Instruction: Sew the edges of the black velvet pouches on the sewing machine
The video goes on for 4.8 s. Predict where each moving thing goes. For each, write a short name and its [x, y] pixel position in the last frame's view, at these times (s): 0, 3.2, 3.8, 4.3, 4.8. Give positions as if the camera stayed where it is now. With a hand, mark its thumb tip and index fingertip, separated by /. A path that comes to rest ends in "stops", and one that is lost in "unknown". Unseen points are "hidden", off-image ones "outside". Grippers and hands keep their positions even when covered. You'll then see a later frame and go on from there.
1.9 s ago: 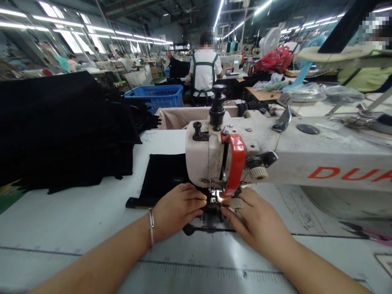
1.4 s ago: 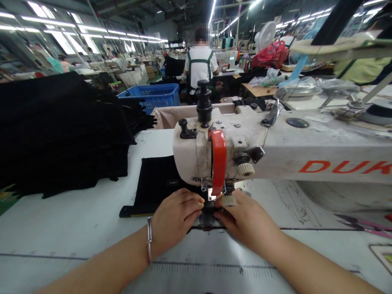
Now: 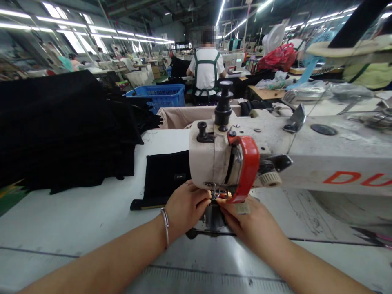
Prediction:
left hand: [208, 200]/[211, 201] [46, 120]/[34, 106] unknown

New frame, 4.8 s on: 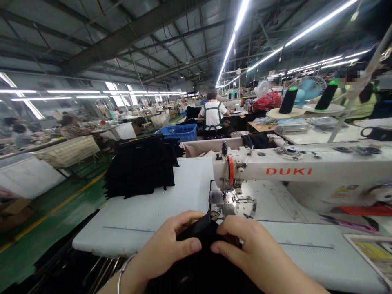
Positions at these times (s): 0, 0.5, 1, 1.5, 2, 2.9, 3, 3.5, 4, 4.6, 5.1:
black velvet zipper pouch: [199, 263] [203, 250] [205, 248] [201, 256] [200, 261] [183, 257] [180, 255] [194, 209] [199, 214] stops
left hand: [205, 242]/[210, 225] [201, 224]/[202, 211] [199, 227]/[196, 212] [201, 232]/[200, 224] [207, 241]/[206, 229] [203, 226]/[200, 215] [202, 222]/[202, 211] [220, 188]/[220, 187] [217, 209]/[227, 200] [219, 209]/[228, 200] [225, 240]/[228, 208]
right hand: [217, 246]/[221, 249] [214, 229]/[219, 234] [220, 228]/[225, 232] [219, 235]/[220, 244] [218, 248]/[214, 253] [220, 252]/[199, 253] [212, 250]/[198, 246] [226, 212]/[225, 215] [231, 220]/[226, 222] [233, 223]/[226, 224] [242, 225]/[229, 221]

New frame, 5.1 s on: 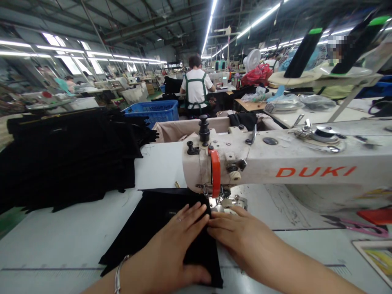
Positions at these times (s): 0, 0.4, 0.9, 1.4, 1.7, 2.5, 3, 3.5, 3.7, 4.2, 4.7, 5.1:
left hand: [205, 268]/[211, 218] [177, 256]/[204, 233] [182, 232]/[187, 227] [183, 239]/[190, 222] [184, 244]/[195, 225] [175, 266]/[207, 238] [177, 269]/[212, 242] [178, 272]/[200, 261] [193, 286]/[200, 269] [182, 263]/[194, 255] [213, 286]/[219, 276] [208, 284]/[217, 276]
right hand: [228, 244]/[211, 240] [225, 204]/[224, 201] [225, 265]/[218, 260] [226, 278]/[228, 280] [224, 272]/[222, 279] [229, 285]/[213, 271] [233, 279]/[221, 277] [228, 279]/[218, 285] [225, 283]/[217, 287] [227, 290]/[218, 289] [230, 291]/outside outside

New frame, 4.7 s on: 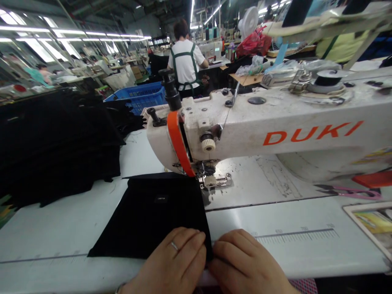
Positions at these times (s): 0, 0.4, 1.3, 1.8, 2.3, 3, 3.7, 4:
black velvet zipper pouch: [158, 217] [158, 217] [159, 218] [157, 216] [156, 208] [158, 180] stops
left hand: [198, 262]/[208, 250] [194, 260]/[206, 251] [198, 269]/[208, 259] [199, 267]/[207, 262] [199, 225]/[205, 212] [194, 207]/[199, 209] stops

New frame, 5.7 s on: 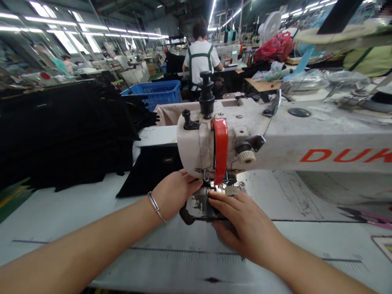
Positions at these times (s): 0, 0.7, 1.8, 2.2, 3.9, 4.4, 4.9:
black velvet zipper pouch: [162, 170] [165, 242] [177, 258] [176, 259] [175, 246] [177, 217] [178, 193]
left hand: [193, 188]/[206, 183] [191, 211]/[212, 197] outside/[215, 285] outside [197, 276]/[217, 250] unknown
right hand: [220, 222]/[209, 203] [222, 222]/[208, 204] outside outside unknown

